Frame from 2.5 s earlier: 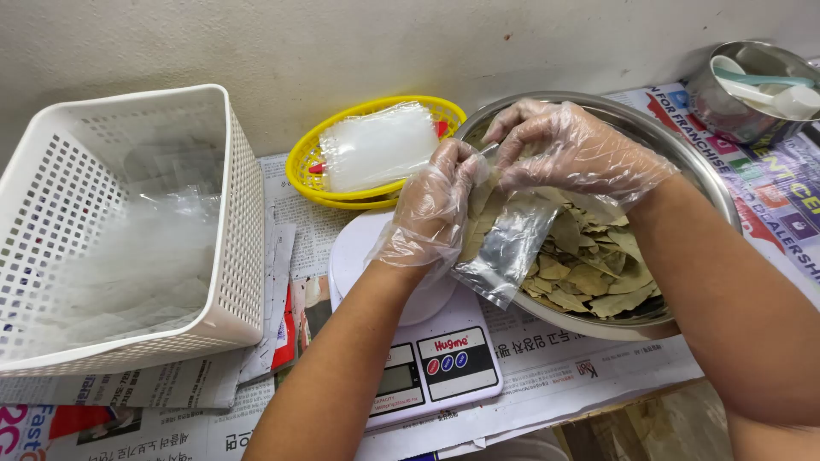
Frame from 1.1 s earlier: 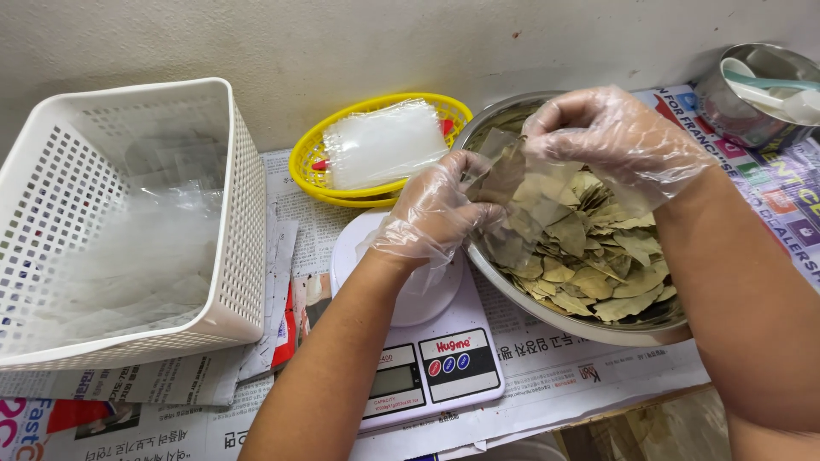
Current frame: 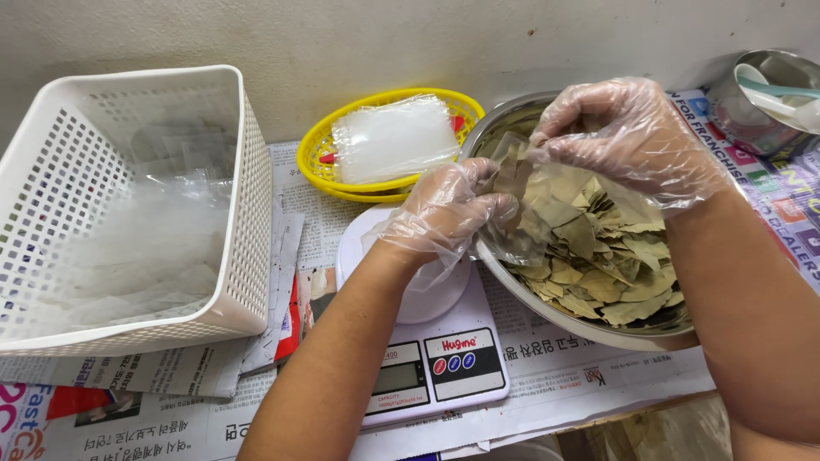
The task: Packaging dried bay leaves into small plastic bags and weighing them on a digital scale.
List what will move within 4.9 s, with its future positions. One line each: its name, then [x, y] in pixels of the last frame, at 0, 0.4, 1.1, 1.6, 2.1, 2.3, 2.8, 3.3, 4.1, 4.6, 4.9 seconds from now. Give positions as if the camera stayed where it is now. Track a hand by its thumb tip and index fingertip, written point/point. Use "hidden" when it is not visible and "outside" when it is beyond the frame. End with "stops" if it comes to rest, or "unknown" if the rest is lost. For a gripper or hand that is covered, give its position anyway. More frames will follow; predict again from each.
small clear plastic bag: [528, 205] [523, 205] [523, 206] [523, 194] [517, 193] [516, 192] [522, 197] [522, 204] [527, 204] [530, 207] [526, 196]
few dried bay leaves: hidden hidden hidden hidden hidden [561, 199] [593, 84] [530, 170] [526, 169] hidden hidden
left hand: [509, 203]/[505, 182] [508, 199]/[503, 168] [506, 195]/[506, 165] [519, 199]/[505, 172] [509, 198]/[499, 166] [516, 201]/[504, 179] [506, 203]/[504, 173] [506, 205]/[502, 197] [510, 197]/[509, 182] [496, 161]/[508, 176] [482, 152]/[502, 163]
right hand: [533, 157]/[538, 144] [545, 166]/[557, 157] [532, 174]/[537, 154] [529, 142]/[537, 144] [564, 192]/[568, 187] [569, 213]/[560, 207] [614, 80]/[626, 31] [552, 170]/[555, 164] [557, 133]/[535, 130] [533, 153]/[536, 167] [548, 140]/[529, 90]

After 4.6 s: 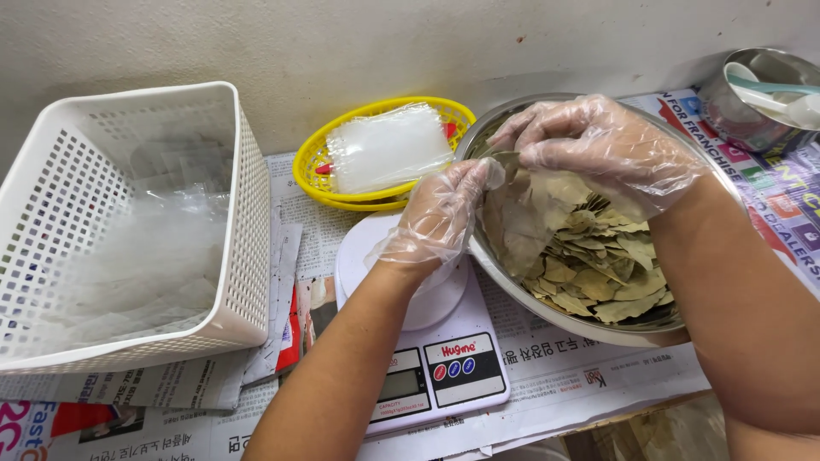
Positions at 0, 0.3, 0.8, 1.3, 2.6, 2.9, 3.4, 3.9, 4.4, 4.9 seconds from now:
small clear plastic bag: [523, 211] [518, 200] [517, 192] [401, 229] [414, 283] [406, 279] [352, 235] [345, 220] [122, 77] [137, 95]
left hand: [488, 167]/[501, 181] [473, 158]/[494, 168] [467, 144]/[488, 150] [316, 193]/[284, 136] [390, 359]/[366, 208] [382, 355]/[371, 214] [390, 342]/[295, 186] [306, 253]/[235, 198] [94, 193]/[108, 203] [158, 217]/[160, 210]
right hand: [522, 159]/[526, 172] [537, 146]/[517, 97] [515, 116]/[507, 112] [400, 181]/[382, 146] [393, 247]/[408, 232] [395, 233]/[404, 224] [358, 201]/[331, 171] [347, 212]/[353, 205] [164, 68]/[132, 88] [162, 76]/[134, 65]

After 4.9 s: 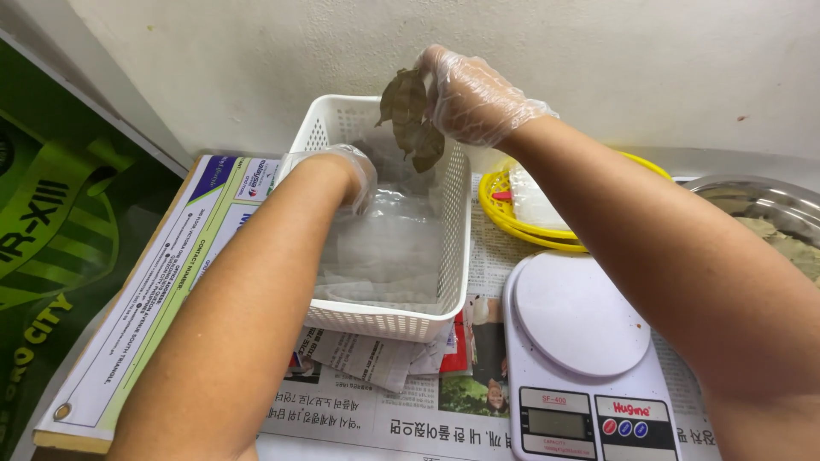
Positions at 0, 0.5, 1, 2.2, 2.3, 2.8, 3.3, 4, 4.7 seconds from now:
small clear plastic bag: [411, 115] [378, 123] [380, 172] hidden hidden hidden hidden hidden hidden
small clear plastic bag: hidden hidden hidden hidden hidden [579, 183] [599, 176] [702, 216] [725, 189]
left hand: [358, 211]/[353, 204] [351, 198]/[345, 200] [330, 230]/[332, 221] [488, 227]/[487, 179] [544, 215]/[532, 171] [580, 233]/[580, 220] [566, 178]/[568, 182] [676, 208]/[679, 216] [722, 195]/[679, 202]
right hand: [439, 105]/[419, 92] [401, 115]/[385, 101] [351, 187]/[354, 191] [748, 318]/[721, 276] [749, 373]/[721, 327] [739, 377]/[702, 311] [728, 373]/[728, 306] [699, 233]/[716, 186] [727, 223]/[725, 196]

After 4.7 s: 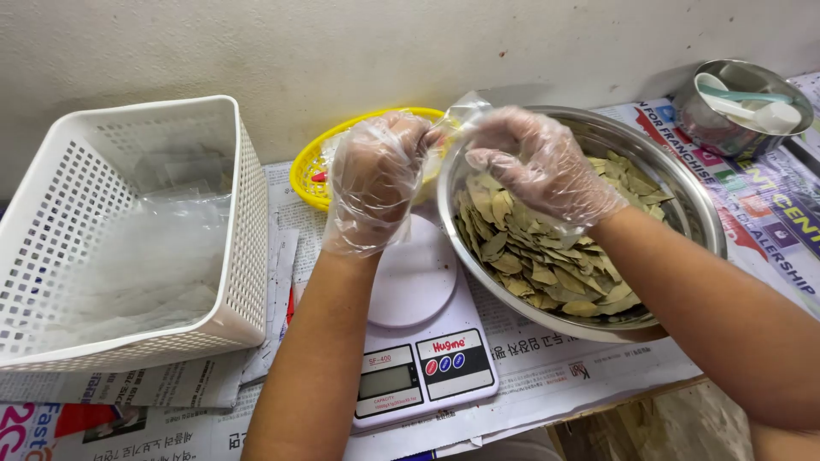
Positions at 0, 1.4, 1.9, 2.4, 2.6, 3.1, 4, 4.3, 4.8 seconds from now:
small clear plastic bag: [457, 122] [500, 214] [501, 213] [508, 218] [508, 211] [508, 208] [511, 213] [518, 195] [515, 180]
bunch of dried bay leaves: hidden hidden [504, 166] [540, 152] [564, 136] [529, 152] [498, 211] [513, 200] hidden
left hand: [450, 128]/[423, 143] [473, 175]/[467, 197] [472, 177]/[468, 197] [475, 179]/[466, 195] [467, 173]/[448, 202] [466, 171]/[452, 196] [478, 174]/[465, 190] [490, 191]/[471, 183] [480, 190]/[473, 169]
right hand: [473, 153]/[467, 128] [564, 220]/[552, 205] [496, 185]/[485, 167] [525, 161]/[528, 149] [564, 109]/[577, 101] [542, 128]/[558, 114] [501, 201]/[511, 193] [532, 177]/[527, 170] [545, 132]/[556, 124]

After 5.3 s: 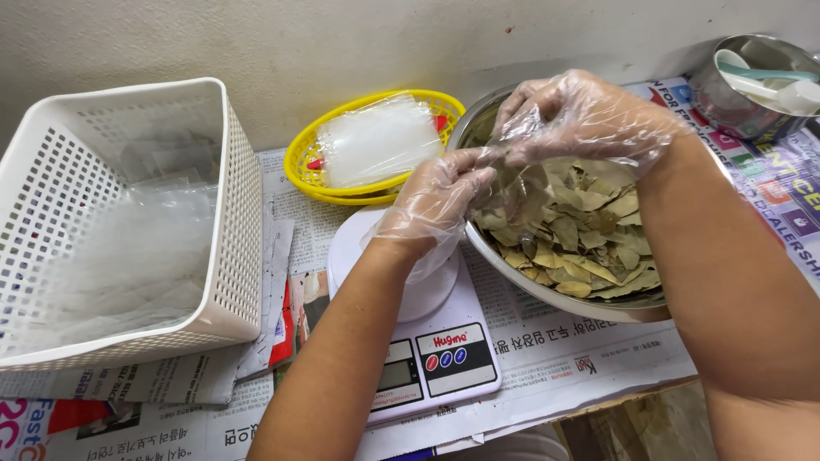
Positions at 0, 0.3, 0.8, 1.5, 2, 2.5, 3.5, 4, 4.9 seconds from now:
small clear plastic bag: [512, 179] [512, 183] [523, 178] [516, 148] [518, 151] [519, 147] [506, 160] [505, 158] [411, 217]
left hand: [492, 176]/[506, 154] [486, 179]/[509, 152] [498, 191]/[502, 170] [467, 157]/[469, 136] [464, 151]/[473, 141] [472, 156]/[478, 143] [471, 158]/[482, 148] [466, 156]/[479, 145] [310, 202]/[312, 224]
right hand: [510, 163]/[510, 155] [513, 162]/[509, 149] [537, 165]/[534, 154] [550, 94]/[548, 99] [513, 172]/[499, 176] [576, 63]/[591, 54] [515, 132]/[516, 147] [548, 97]/[516, 129] [439, 176]/[395, 151]

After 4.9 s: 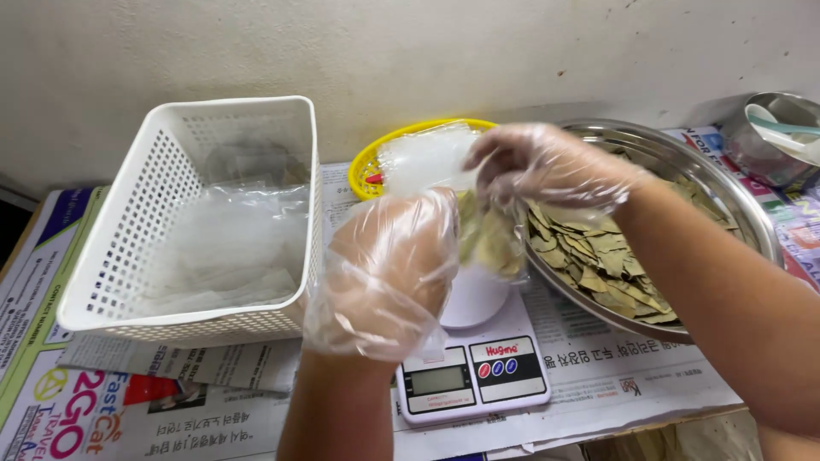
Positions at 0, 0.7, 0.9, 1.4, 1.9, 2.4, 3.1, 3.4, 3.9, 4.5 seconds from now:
small clear plastic bag: [489, 228] [471, 284] [471, 284] [471, 284] [476, 285] [461, 285] [462, 286] [443, 261] [344, 81] [260, 134]
large steel bowl of bay leaves: [643, 230] [643, 230] [636, 230] [633, 268] [643, 273] stops
left hand: [417, 207]/[434, 222] [443, 261]/[447, 208] [453, 269]/[456, 229] [466, 266]/[488, 191] [466, 298]/[462, 173] [474, 306]/[404, 189] [457, 306]/[416, 200] [454, 279]/[370, 190] [447, 265]/[328, 209] [201, 194]/[199, 199]
right hand: [505, 196]/[467, 172] [546, 288]/[568, 231] [602, 333]/[598, 294] [603, 386]/[595, 345] [474, 257]/[460, 229] [455, 268]/[476, 223] [453, 243]/[466, 226] [460, 225]/[447, 207] [381, 108]/[375, 125] [273, 108]/[264, 118]

